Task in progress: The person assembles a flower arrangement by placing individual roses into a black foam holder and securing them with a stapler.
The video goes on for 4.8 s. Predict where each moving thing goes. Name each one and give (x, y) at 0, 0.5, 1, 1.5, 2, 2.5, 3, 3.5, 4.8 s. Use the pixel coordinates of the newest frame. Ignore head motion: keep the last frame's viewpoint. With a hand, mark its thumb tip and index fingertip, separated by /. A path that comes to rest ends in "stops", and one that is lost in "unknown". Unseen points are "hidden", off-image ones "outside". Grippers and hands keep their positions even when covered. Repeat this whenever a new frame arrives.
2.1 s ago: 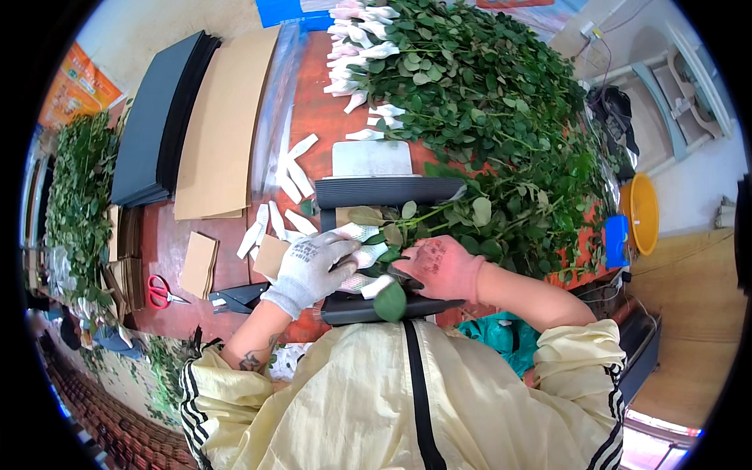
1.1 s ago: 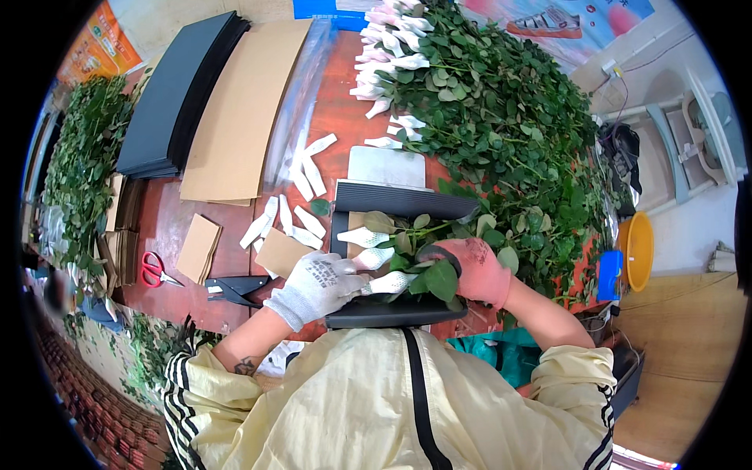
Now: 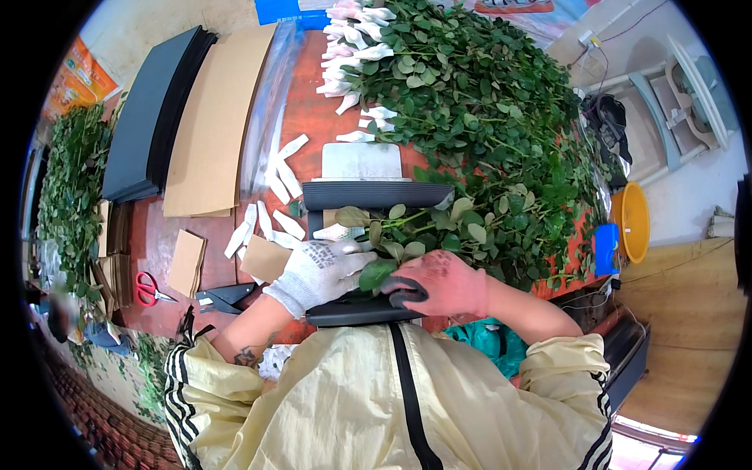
pink rose with leafy stem: (399, 288) (389, 283) (402, 257) (402, 267) (388, 289) (398, 282) (437, 291) (479, 300) (685, 195)
white mesh bud sleeve: (372, 279) (365, 282) (391, 259) (383, 270) (378, 292) (405, 297) (434, 302) (462, 305) (718, 205)
left hand: (357, 279)/(368, 259) (349, 265)/(357, 257) (349, 276)/(344, 260) (342, 275)/(335, 240) (324, 285)/(324, 252) (340, 282)/(341, 270) (382, 254)/(383, 241) (367, 276)/(375, 263) (353, 276)/(353, 233)
right hand: (406, 304)/(394, 279) (413, 288)/(404, 271) (443, 260)/(438, 223) (430, 277)/(416, 249) (402, 282)/(395, 261) (425, 287)/(419, 264) (434, 268)/(434, 230) (499, 303)/(480, 273) (691, 201)/(688, 194)

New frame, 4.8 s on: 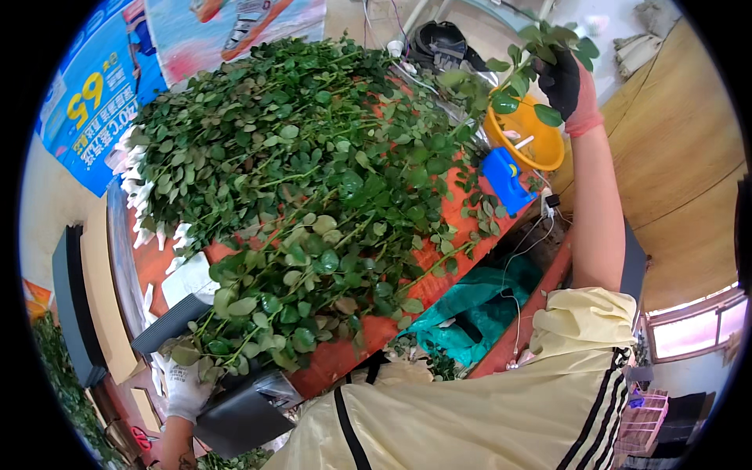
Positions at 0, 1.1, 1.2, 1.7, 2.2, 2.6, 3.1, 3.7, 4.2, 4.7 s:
pink rose with leafy stem: (535, 53) (471, 81) (465, 89) (218, 368) (245, 385) (249, 388) (231, 390) (232, 387) (227, 392) (234, 390)
white mesh bud sleeve: (595, 23) hidden hidden (203, 380) (236, 393) (239, 395) (225, 397) (227, 392) (217, 401) (226, 396)
white mesh bud sleeve: (196, 381) (196, 381) (196, 381) (196, 381) (196, 381) (196, 381) (207, 377) stops
black corrugated wrapping sheet: (223, 394) (224, 380) (212, 371) (204, 359) (197, 366) stops
left hand: (217, 380)/(197, 348) (209, 428)/(199, 406) (209, 418)/(203, 411) (221, 415)/(213, 406) (187, 392)/(189, 384) (208, 384)/(211, 387) (210, 388)/(209, 390) (205, 398)/(205, 395) (197, 410)/(192, 408) (206, 407)/(203, 403)
right hand: (550, 53)/(540, 48) (572, 131)/(561, 99) (524, 150)/(512, 114) (226, 363)/(222, 363) (258, 385)/(255, 372) (267, 383)/(265, 372) (249, 393)/(232, 376) (248, 389)/(230, 374) (251, 388)/(233, 376) (254, 392)/(241, 375)

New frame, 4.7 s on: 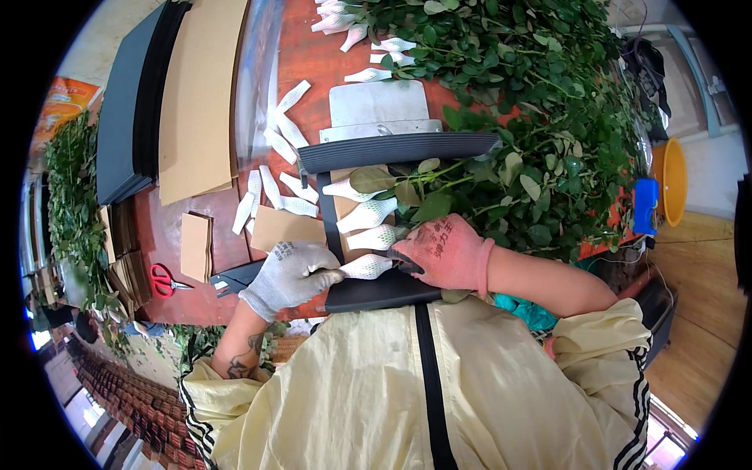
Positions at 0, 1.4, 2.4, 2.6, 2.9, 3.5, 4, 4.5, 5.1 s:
pink rose with leafy stem: (397, 236) (397, 236) (392, 237) (376, 243) (390, 240) (394, 236) (385, 235) (378, 245) (380, 249)
pink rose with leafy stem: (392, 208) (392, 208) (392, 208) (392, 208) (392, 208) (392, 208) (392, 208) (387, 215) (379, 226)
white mesh bud sleeve: (365, 267) (286, 216) stops
white mesh bud sleeve: (374, 237) (374, 237) (374, 237) (365, 246) (392, 240) (310, 252) (251, 261) stops
left hand: (340, 279)/(334, 272) (339, 248)/(332, 246) (386, 310)/(382, 281) (336, 268)/(330, 242) (359, 252)/(359, 239) (314, 279)/(308, 245) (398, 310)/(381, 260) (397, 311)/(379, 257) (340, 236)/(341, 225)
right hand: (421, 276)/(404, 248) (419, 265)/(407, 255) (418, 262)/(404, 231) (418, 260)/(400, 230) (428, 249)/(414, 224) (424, 248)/(411, 224) (422, 257)/(409, 231) (411, 236)/(399, 204) (402, 227)/(393, 210)

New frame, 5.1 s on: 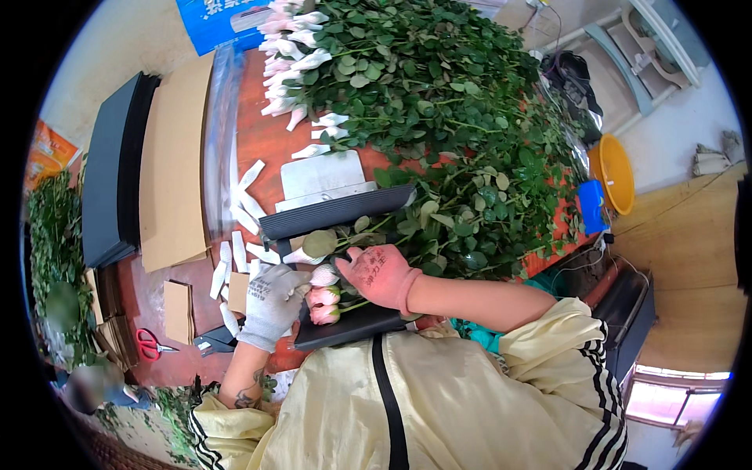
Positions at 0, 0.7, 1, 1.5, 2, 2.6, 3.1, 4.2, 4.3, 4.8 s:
pink rose with leafy stem: (335, 275) (335, 272) (337, 272) (336, 272) (331, 275) (327, 272) (352, 269) (346, 272) (348, 272) (383, 267)
white mesh bud sleeve: (321, 276) (281, 324) stops
left hand: (305, 289)/(304, 279) (280, 302)/(280, 292) (309, 308)/(306, 288) (320, 307)/(319, 292) (324, 285)/(323, 270) (334, 314)/(325, 283) (380, 336)/(361, 316) (315, 281)/(318, 284) (326, 288)/(330, 292) (280, 287)/(274, 274)
right hand: (356, 275)/(347, 263) (358, 272)/(352, 264) (362, 278)/(352, 261) (362, 281)/(349, 257) (360, 286)/(345, 264) (357, 281)/(340, 260) (381, 280)/(369, 263) (387, 283)/(372, 259) (387, 284)/(372, 258) (405, 278)/(386, 255)

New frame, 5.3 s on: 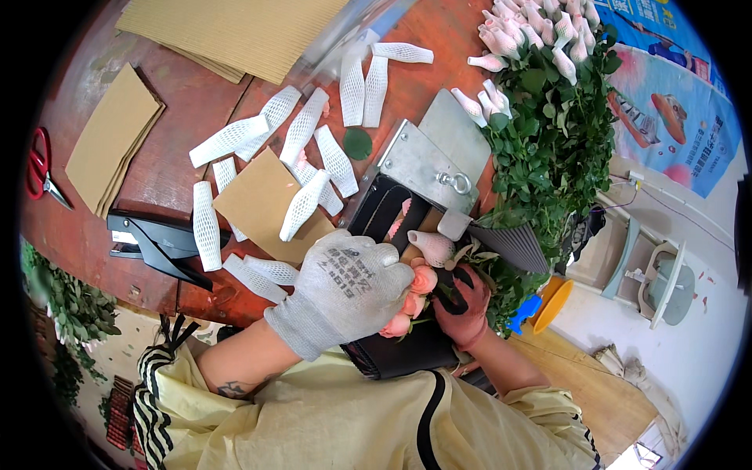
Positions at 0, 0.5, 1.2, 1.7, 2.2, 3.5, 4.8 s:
pink rose with leafy stem: (447, 250) (447, 250) (454, 254) (448, 250) (443, 257) (432, 255) (432, 255)
pale pink rose with leafy stem: hidden hidden hidden hidden hidden (577, 152) (578, 312)
white mesh bud sleeve: (431, 247) (431, 247) (431, 247) (431, 247) (425, 244) (158, 153) (158, 153)
left hand: (401, 293)/(400, 280) (395, 289)/(401, 267) (408, 339)/(418, 283) (416, 333)/(423, 277) (407, 291)/(422, 251) (393, 267)/(403, 233) (559, 354)/(597, 343)
right hand: (434, 300)/(448, 277) (420, 297)/(435, 273) (427, 283)/(434, 256) (442, 253)/(446, 231) (427, 258)/(428, 230) (572, 166)/(581, 146) (536, 298)/(556, 278)

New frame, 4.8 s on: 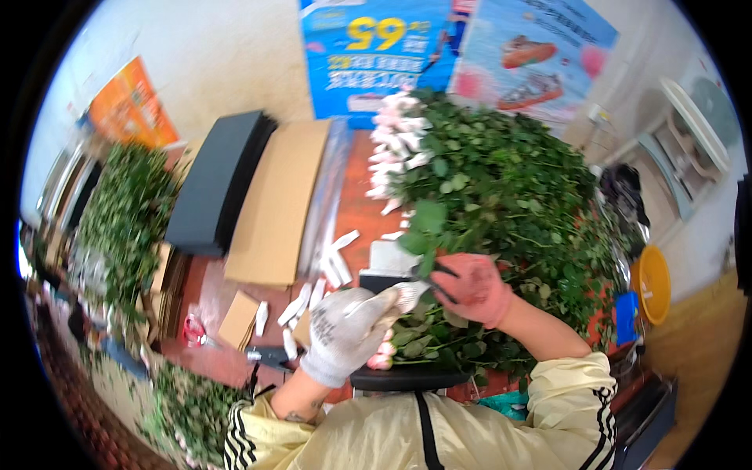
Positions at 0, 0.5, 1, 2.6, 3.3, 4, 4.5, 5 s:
pale pink rose with leafy stem: (425, 286) (427, 297) (449, 305) (421, 299) (387, 305) stops
white mesh bud sleeve: (407, 296) (403, 311) hidden (331, 297) stops
left hand: (391, 314)/(393, 291) (382, 352)/(359, 305) (311, 337)/(286, 298) (393, 356)/(387, 323) (390, 361)/(384, 332) (341, 322)/(352, 309) (363, 352)/(370, 343) (367, 371)/(374, 367)
right hand: (441, 300)/(427, 281) (441, 301)/(434, 281) (454, 305)/(466, 283) (447, 310)/(437, 299) (406, 315)/(393, 303) (413, 344)/(408, 326) (400, 367)/(405, 355) (400, 354)/(402, 344)

